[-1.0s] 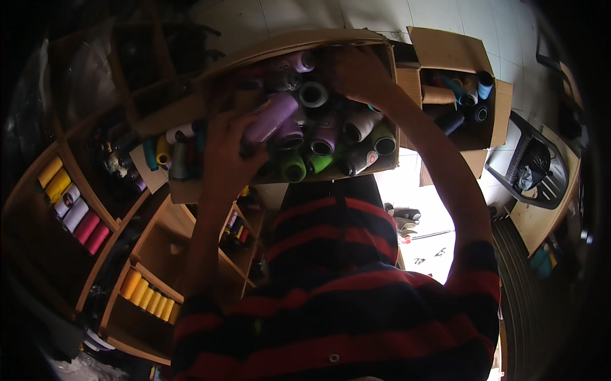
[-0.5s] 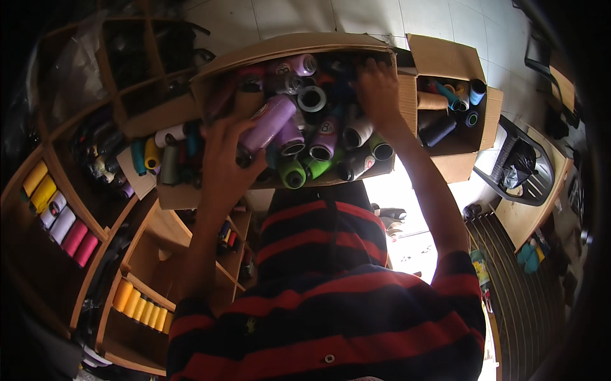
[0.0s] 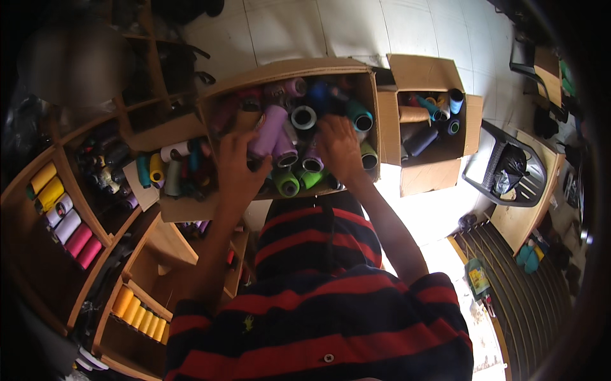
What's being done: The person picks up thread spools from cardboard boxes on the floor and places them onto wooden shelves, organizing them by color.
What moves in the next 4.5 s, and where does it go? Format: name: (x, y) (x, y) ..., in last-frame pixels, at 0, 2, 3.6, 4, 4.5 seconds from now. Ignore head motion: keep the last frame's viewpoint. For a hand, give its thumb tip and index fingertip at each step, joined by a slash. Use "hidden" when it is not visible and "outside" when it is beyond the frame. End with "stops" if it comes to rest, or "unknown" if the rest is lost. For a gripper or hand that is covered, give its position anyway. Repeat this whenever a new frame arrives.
purple thread spool: (268, 131) (270, 102) (304, 108) (290, 183) (273, 269)
purple thread spool: (314, 155) (314, 155) hidden (319, 185) (287, 240)
purple thread spool: (284, 150) (306, 90) (405, 171) (347, 169) (292, 229)
left hand: (265, 157)/(256, 135) (333, 216)/(328, 206) (320, 126)/(315, 125) (316, 204)/(308, 181) (294, 282)/(274, 263)
right hand: (321, 137)/(320, 122) (317, 99)/(320, 66) (404, 174)/(393, 153) (349, 155)/(327, 151) (284, 206)/(276, 217)

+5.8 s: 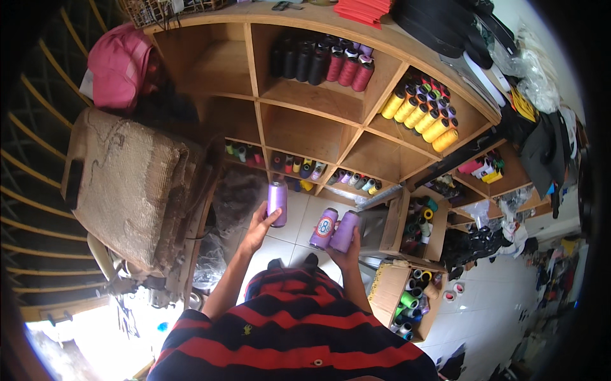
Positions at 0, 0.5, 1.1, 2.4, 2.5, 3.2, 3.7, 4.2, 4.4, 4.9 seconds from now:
purple thread spool: (277, 203) (295, 207) (303, 203) (281, 75) (281, 75) (281, 75) (281, 75) (281, 75) (281, 75) (283, 67)
purple thread spool: (325, 229) (339, 223) (354, 198) (333, 199) (327, 196) (300, 121) (300, 85) (298, 79) (298, 79) (293, 73)
purple thread spool: (345, 231) (365, 220) (390, 202) (349, 198) (342, 192) (295, 94) (298, 73) (288, 54) (286, 54) (292, 52)
left hand: (281, 209)/(280, 204) (298, 212)/(298, 203) (307, 204)/(302, 191) (296, 98)/(283, 83) (303, 106)/(297, 89) (300, 121)/(299, 114) (300, 95)/(292, 77) (300, 91)/(292, 90) (299, 91)/(293, 92) (287, 69)/(284, 62)
right hand: (357, 224)/(338, 222) (368, 216)/(350, 216) (394, 185)/(370, 187) (371, 206)/(346, 192) (366, 203)/(340, 189) (327, 117)/(312, 114) (331, 93)/(329, 89) (310, 89)/(325, 82) (305, 89)/(325, 85) (303, 98)/(321, 88)

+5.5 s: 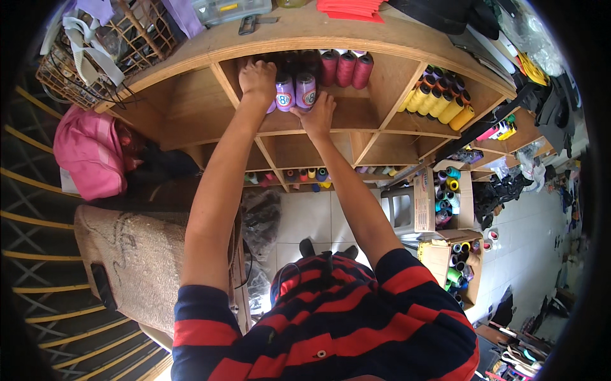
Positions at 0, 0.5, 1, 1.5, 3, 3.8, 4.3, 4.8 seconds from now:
left hand: (267, 83)/(264, 71) (256, 85)/(263, 74) (257, 85)/(266, 69) (257, 89)/(269, 73) (477, 315)/(465, 323) (479, 311)/(475, 315) (466, 255)/(464, 255) (459, 250)/(459, 248)
right hand: (292, 111)/(317, 96) (288, 109)/(314, 97) (289, 110)/(314, 98) (300, 111)/(315, 97) (389, 282)/(394, 279) (431, 325)/(432, 322) (461, 295)/(460, 292) (456, 272)/(457, 282)

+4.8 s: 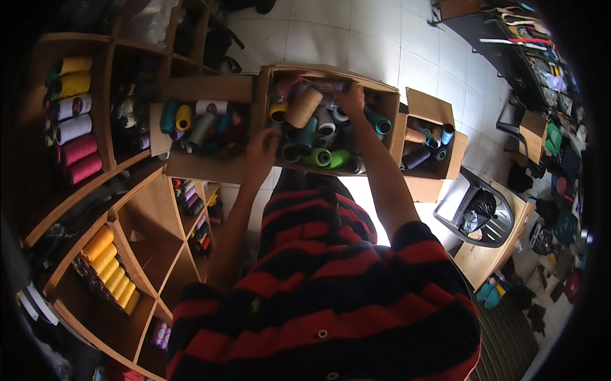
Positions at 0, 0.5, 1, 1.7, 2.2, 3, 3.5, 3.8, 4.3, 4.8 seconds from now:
purple thread spool: (330, 87) (371, 99) (367, 133) (396, 166) (395, 158) (306, 228) (240, 291) (218, 295) (195, 296) (167, 316)
purple thread spool: hidden (303, 94) (305, 90) (297, 98) (314, 157) (270, 245) (246, 301) (209, 317) (153, 315) (150, 313)
left hand: (279, 137)/(276, 129) (317, 117)/(316, 107) (302, 105)/(302, 92) (301, 109)/(287, 96) (314, 146)/(307, 143) (247, 256)/(263, 241) (240, 309)/(237, 303) (207, 327)/(198, 330) (155, 322)/(146, 331) (153, 323)/(143, 330)
right hand: (329, 91)/(349, 84) (376, 105)/(390, 103) (385, 122)/(376, 119) (407, 146)/(387, 145) (399, 136)/(380, 146) (298, 202)/(284, 211) (224, 287)/(226, 281) (205, 295)/(203, 287) (185, 295)/(185, 287) (166, 318)/(157, 308)

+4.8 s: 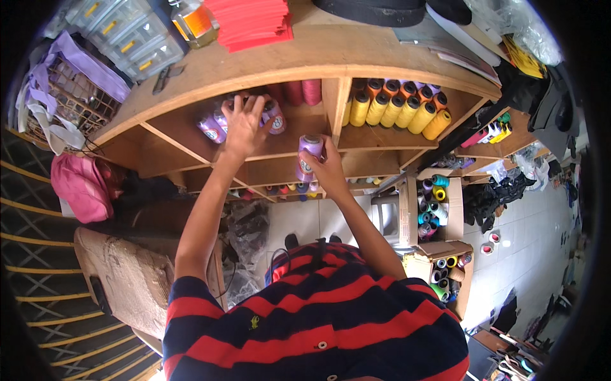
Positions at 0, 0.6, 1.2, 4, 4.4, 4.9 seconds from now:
purple thread spool: (308, 158) (286, 115) (295, 115) hidden hidden hidden
grey-green thread spool: hidden hidden hidden (458, 211) (460, 226) (460, 226)
left hand: (275, 120)/(269, 99) (271, 126)/(277, 98) (266, 156)/(263, 147) (418, 215)/(426, 209) (416, 216)/(420, 207) (418, 205)/(416, 195)
right hand: (302, 154)/(311, 141) (283, 124)/(300, 102) (297, 134)/(310, 115) (412, 312)/(410, 309) (416, 309)/(413, 308) (432, 308)/(433, 307)

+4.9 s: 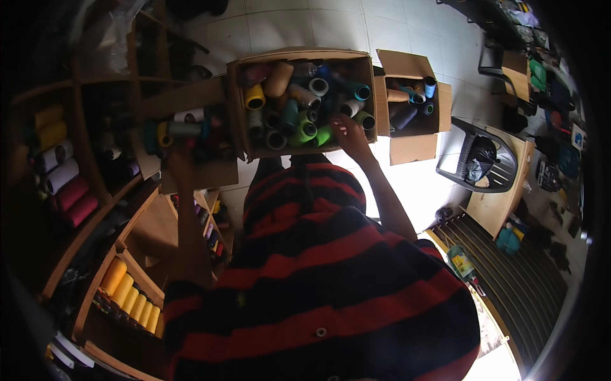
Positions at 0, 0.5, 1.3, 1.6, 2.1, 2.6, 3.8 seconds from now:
bright green thread spool: (304, 132) (315, 125) (332, 86) stops
pinkish red thread spool: hidden hidden (167, 185) (183, 189) (185, 163) (187, 172) (188, 134)
left hand: (189, 147)/(179, 149) (191, 146)/(180, 146) (143, 211)/(149, 193) (155, 196)/(165, 180) (176, 145)/(177, 145) (194, 159)/(189, 152) (195, 124)/(190, 115)
right hand: (330, 126)/(330, 117) (318, 130)/(325, 111) (247, 122)/(240, 113) (227, 129)/(212, 116) (218, 149)/(205, 135) (219, 132)/(220, 123) (224, 134)/(227, 123)

